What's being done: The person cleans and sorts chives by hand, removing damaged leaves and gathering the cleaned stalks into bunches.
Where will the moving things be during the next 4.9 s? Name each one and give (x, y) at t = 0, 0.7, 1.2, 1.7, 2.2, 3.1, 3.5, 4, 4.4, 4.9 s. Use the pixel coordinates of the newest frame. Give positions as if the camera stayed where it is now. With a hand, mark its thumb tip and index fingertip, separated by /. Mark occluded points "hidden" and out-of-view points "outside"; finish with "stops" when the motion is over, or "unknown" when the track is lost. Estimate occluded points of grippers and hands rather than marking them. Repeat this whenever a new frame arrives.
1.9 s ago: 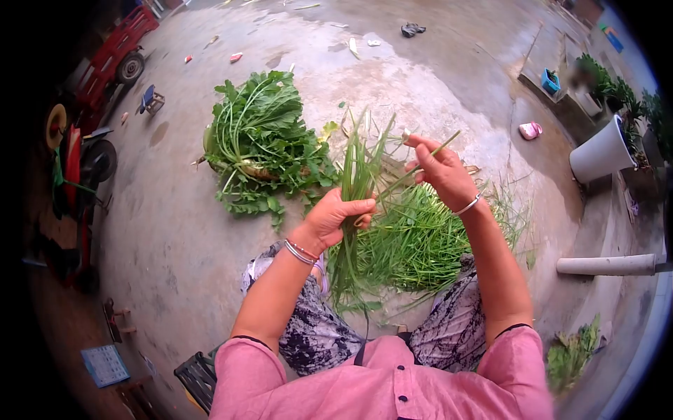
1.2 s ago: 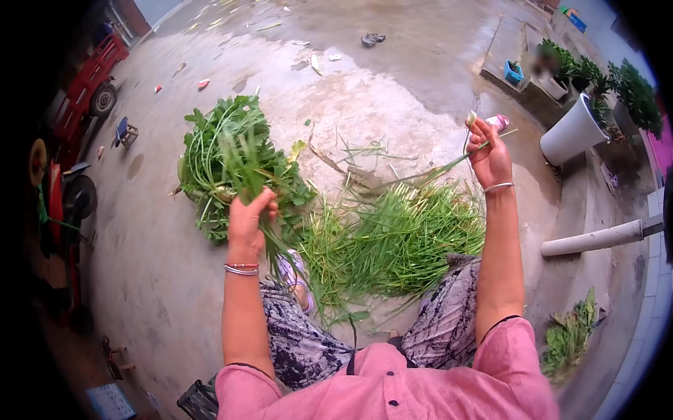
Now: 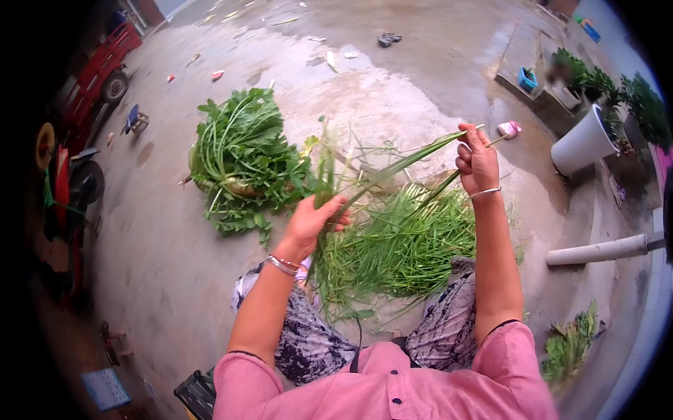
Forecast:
bunch of green chives: (322, 208) (273, 188) (335, 196) (307, 193) (337, 205) (373, 206) (350, 206) (331, 206) (318, 196) (329, 203)
small bunch of green chives: (447, 181) (473, 192) (392, 224) (434, 189) (436, 184) (407, 208) (419, 210) (457, 188) (468, 181) (465, 189)
left hand: (339, 198)/(343, 201) (272, 170)/(283, 172) (357, 194)/(361, 186) (320, 179)/(326, 179) (357, 198)/(355, 200) (393, 217)/(387, 212) (373, 204)/(370, 205) (353, 206)/(348, 207) (337, 194)/(333, 191) (344, 191)/(350, 194)
right hand: (472, 127)/(461, 127) (479, 143)/(469, 153) (371, 191)/(370, 207) (453, 136)/(444, 146) (469, 133)/(460, 143) (404, 154)/(404, 166) (390, 183)/(391, 186) (457, 141)/(449, 151) (494, 135)/(484, 142) (496, 140)/(490, 144)

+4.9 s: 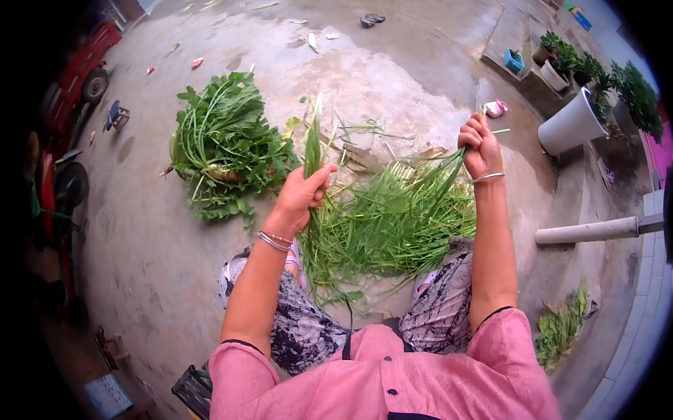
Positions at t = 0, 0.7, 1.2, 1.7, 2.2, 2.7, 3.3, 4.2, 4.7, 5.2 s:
bunch of green chives: (312, 181) (344, 186) (321, 182) (276, 174) (303, 181) (322, 182) (304, 177) (314, 175) (302, 172) (345, 191)
small bunch of green chives: (454, 163) (405, 190) (421, 177) (446, 165) (410, 175) (426, 171) (445, 166) (380, 205) (405, 183) (393, 189)
left hand: (328, 167)/(334, 170) (357, 175)/(372, 184) (336, 168)/(341, 169) (282, 156)/(290, 153) (311, 165)/(319, 170) (336, 172)/(342, 176) (318, 164)/(322, 170) (338, 169)/(334, 169) (326, 167)/(322, 160) (363, 189)/(372, 187)
right hand: (485, 113)/(479, 117) (378, 147)/(377, 152) (405, 130)/(406, 136) (457, 110)/(460, 113) (374, 154)/(377, 157) (439, 111)/(431, 116) (464, 114)/(455, 117) (353, 186)/(346, 191) (395, 139)/(392, 142) (380, 135)/(372, 136)

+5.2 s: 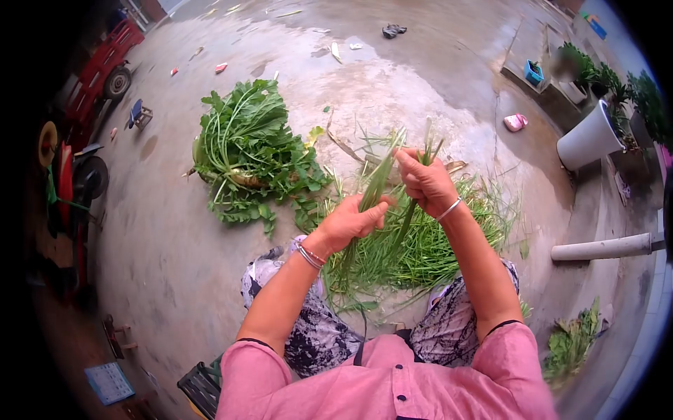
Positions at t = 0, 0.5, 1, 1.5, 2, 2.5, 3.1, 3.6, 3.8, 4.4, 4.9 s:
bunch of green chives: (366, 205) (331, 190) (275, 179) (391, 174) (417, 164) (412, 159) (407, 154) (367, 191) (378, 195) (361, 191) (379, 190)
small bunch of green chives: (412, 205) (433, 194) (448, 189) (416, 205) (440, 203) (453, 204) (449, 186) (412, 215) (410, 210) (477, 195) (412, 217)
left hand: (384, 204)/(392, 202) (337, 175)/(352, 181) (275, 161)/(290, 166) (401, 185)/(392, 176) (421, 174)/(420, 174) (420, 166)/(418, 172) (417, 167)/(415, 167) (389, 187)/(384, 185) (398, 198)/(394, 195) (380, 198)/(380, 196) (383, 195)/(391, 194)
right hand: (402, 153)/(394, 153) (433, 141)/(432, 148) (459, 137)/(458, 144) (413, 153)/(413, 155) (435, 155)/(432, 153) (443, 153)/(442, 152) (433, 149)/(432, 142) (406, 155)/(396, 165) (410, 156)/(401, 167) (504, 135)/(487, 132) (408, 162)/(409, 165)

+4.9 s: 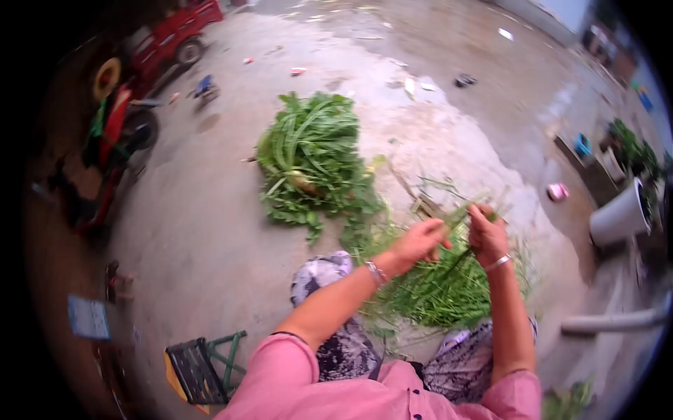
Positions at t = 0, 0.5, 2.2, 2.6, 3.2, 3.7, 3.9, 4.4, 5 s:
bunch of green chives: (444, 226) (434, 224) (405, 215) (427, 185) (164, 42) (108, 72) (104, 75) (77, 112) (58, 142)
small bunch of green chives: (465, 255) (470, 252) (483, 233) (486, 203) (179, 8) (113, 44) (109, 53) (82, 93) (79, 109)
left hand: (447, 231)/(451, 231) (445, 227)/(446, 225) (408, 217)/(410, 221) (426, 182)/(430, 188) (166, 30)/(174, 31) (108, 61)/(112, 65) (104, 67)/(107, 72) (77, 108)/(81, 106) (57, 140)/(61, 137)
right hand: (473, 207)/(473, 210) (475, 207)/(472, 208) (488, 220)/(479, 224) (477, 189)/(472, 189) (195, 1)/(193, 12) (126, 34)/(126, 43) (119, 44)/(120, 52) (83, 90)/(84, 95) (79, 91)/(79, 95)

